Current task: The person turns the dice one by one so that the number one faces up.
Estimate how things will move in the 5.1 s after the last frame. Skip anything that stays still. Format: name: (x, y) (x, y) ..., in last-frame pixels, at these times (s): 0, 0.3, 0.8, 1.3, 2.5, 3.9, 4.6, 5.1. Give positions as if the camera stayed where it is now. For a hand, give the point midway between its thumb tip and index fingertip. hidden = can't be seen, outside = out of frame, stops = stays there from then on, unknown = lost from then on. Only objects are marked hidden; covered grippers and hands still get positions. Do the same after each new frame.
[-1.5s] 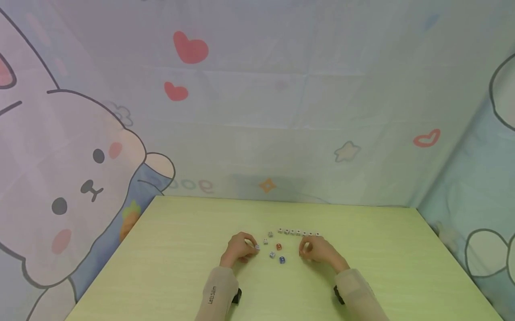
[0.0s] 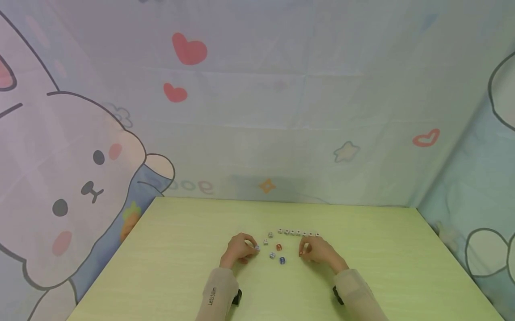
red die: (301, 254) (301, 254) (301, 254) (308, 247) (311, 240) stops
right hand: (296, 249) (295, 249) (295, 247) (302, 242) (307, 236) (313, 239) stops

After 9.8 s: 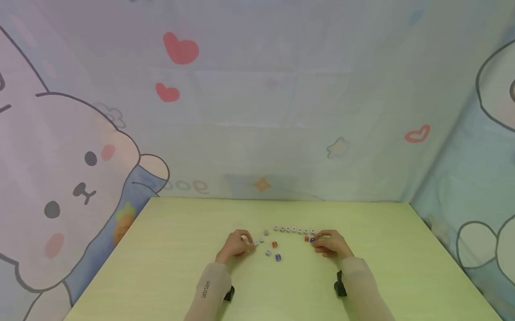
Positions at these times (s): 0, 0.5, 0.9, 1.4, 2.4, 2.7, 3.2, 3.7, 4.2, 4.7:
white die: (256, 243) (256, 243) (255, 242) (255, 242) (256, 241) (262, 233) (296, 234) (300, 239) stops
left hand: (253, 241) (254, 240) (253, 240) (254, 238) (256, 237) (262, 229) (293, 231) (296, 234) (292, 227) (264, 226)

